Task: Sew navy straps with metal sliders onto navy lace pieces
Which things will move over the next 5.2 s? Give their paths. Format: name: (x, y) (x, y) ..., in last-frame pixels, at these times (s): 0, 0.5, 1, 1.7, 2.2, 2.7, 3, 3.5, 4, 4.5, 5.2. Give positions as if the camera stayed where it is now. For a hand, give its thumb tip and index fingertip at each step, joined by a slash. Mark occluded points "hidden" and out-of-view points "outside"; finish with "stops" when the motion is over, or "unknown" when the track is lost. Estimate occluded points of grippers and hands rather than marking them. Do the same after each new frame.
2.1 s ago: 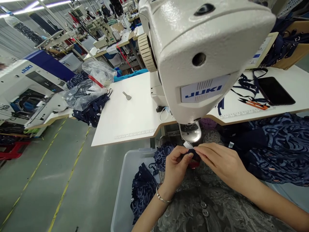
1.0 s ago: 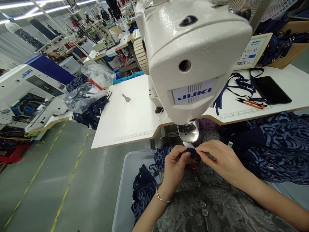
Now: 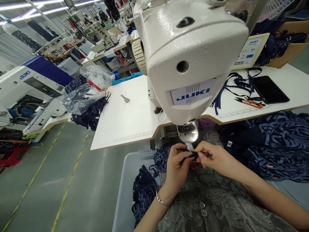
left hand: (190, 157)/(194, 155) (191, 155)/(191, 159) (192, 156)/(192, 159) (191, 153)/(188, 153) (193, 156)/(188, 157) (192, 155)/(193, 159) (190, 153)/(191, 157) (189, 152)/(189, 153) (188, 152)/(187, 150) (186, 152)/(183, 152) (189, 153)/(188, 157)
right hand: (197, 156)/(197, 156) (196, 154)/(197, 159) (196, 152)/(197, 158) (196, 154)/(196, 158) (196, 155)/(193, 157) (199, 151)/(194, 153) (198, 151)/(194, 153) (195, 151)/(188, 150) (195, 153)/(192, 156) (194, 149)/(191, 152) (196, 154)/(191, 155)

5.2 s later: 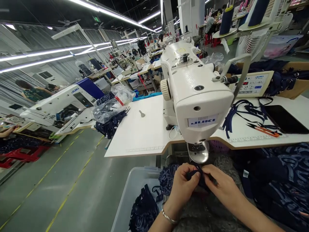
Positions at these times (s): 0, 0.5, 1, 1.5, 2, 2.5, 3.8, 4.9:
navy lace piece with strap and metal slider: (198, 175) (199, 175) (201, 178) (200, 176) (204, 176) (202, 175) (204, 171) (203, 171)
right hand: (207, 175)/(201, 175) (207, 175)/(203, 177) (207, 174)/(201, 170) (206, 171)/(203, 174) (209, 170)/(204, 171) (206, 170)/(205, 176) (218, 169)/(219, 175) (216, 172)/(217, 177)

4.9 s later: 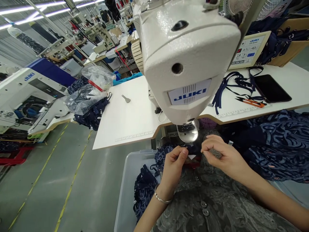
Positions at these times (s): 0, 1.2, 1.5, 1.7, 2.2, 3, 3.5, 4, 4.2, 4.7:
navy lace piece with strap and metal slider: (193, 151) (192, 158) (194, 159) (193, 158) (192, 157) (193, 155) (190, 157) (192, 159) (192, 160) (195, 162)
left hand: (187, 149)/(189, 159) (195, 161)/(194, 160) (199, 164)/(197, 162) (197, 162)/(195, 163) (194, 160)/(193, 150) (189, 158)/(193, 152) (190, 166)/(197, 167) (194, 166)/(197, 166) (196, 169)/(198, 167) (197, 171)/(199, 169)
right hand: (205, 150)/(205, 155) (201, 148)/(196, 151) (198, 146)/(191, 153) (196, 147)/(192, 151) (200, 153)/(194, 152) (199, 157)/(198, 161) (214, 145)/(210, 147) (197, 159)/(196, 160) (198, 160)/(200, 163) (199, 161)/(200, 164)

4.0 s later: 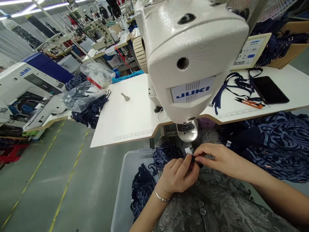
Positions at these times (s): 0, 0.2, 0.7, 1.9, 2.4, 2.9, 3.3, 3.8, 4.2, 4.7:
navy lace piece with strap and metal slider: (191, 159) (191, 160) (194, 162) (194, 164) (194, 161) (191, 155) (192, 157) (194, 156) stops
left hand: (193, 165)/(196, 165) (195, 169)/(197, 166) (196, 170)/(198, 168) (193, 168)/(197, 167) (192, 168)/(198, 166) (194, 158)/(193, 158) (200, 160)/(198, 163) (202, 160)/(198, 162) (198, 158)/(196, 158) (194, 159)/(198, 157)
right hand: (196, 158)/(195, 159) (197, 160)/(199, 162) (198, 160)/(199, 163) (208, 147)/(208, 151) (203, 151)/(200, 155) (202, 160)/(197, 159) (194, 146)/(200, 155) (197, 152)/(199, 156) (200, 152)/(200, 155) (200, 159)/(202, 163)

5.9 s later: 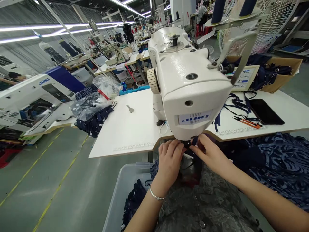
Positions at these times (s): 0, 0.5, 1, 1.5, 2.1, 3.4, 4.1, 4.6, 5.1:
navy lace piece with strap and metal slider: (187, 148) (186, 147) (181, 150) (178, 150) (178, 149) (178, 150) (178, 150) (177, 150) (172, 152)
left hand: (183, 151)/(185, 147) (190, 162)/(196, 154) (195, 160)/(195, 149) (195, 157)/(193, 145) (195, 156)/(194, 146) (195, 156)/(194, 145) (196, 156)/(193, 145) stops
right hand: (192, 146)/(195, 147) (194, 139)/(195, 140) (192, 133)/(189, 134) (191, 131)/(187, 130) (191, 132)/(188, 131) (191, 131)/(189, 132) (190, 131)/(186, 129) (191, 131)/(185, 127) (190, 133)/(186, 130)

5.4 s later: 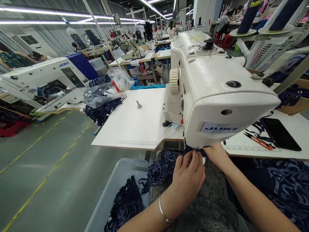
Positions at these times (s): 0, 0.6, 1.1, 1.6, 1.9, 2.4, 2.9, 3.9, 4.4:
navy lace piece with strap and metal slider: (178, 157) (190, 161) (200, 171) (197, 175) (195, 175) (197, 183) (293, 188) stops
navy lace piece with white label: hidden hidden hidden hidden hidden (158, 174) (162, 167) (182, 184) (198, 191)
left hand: (202, 166)/(201, 153) (203, 175)/(206, 169) (198, 171)/(200, 172) (192, 174)/(195, 179) (201, 186)/(197, 179) (167, 188)/(166, 179) (158, 178)/(158, 169) unknown
right hand: (200, 140)/(196, 137) (208, 150)/(210, 155) (212, 169)/(210, 170) (216, 192)/(209, 190) (220, 187)/(215, 185) (232, 164)/(232, 168) (277, 170)/(277, 168) (208, 183)/(207, 186) (281, 193)/(251, 208)

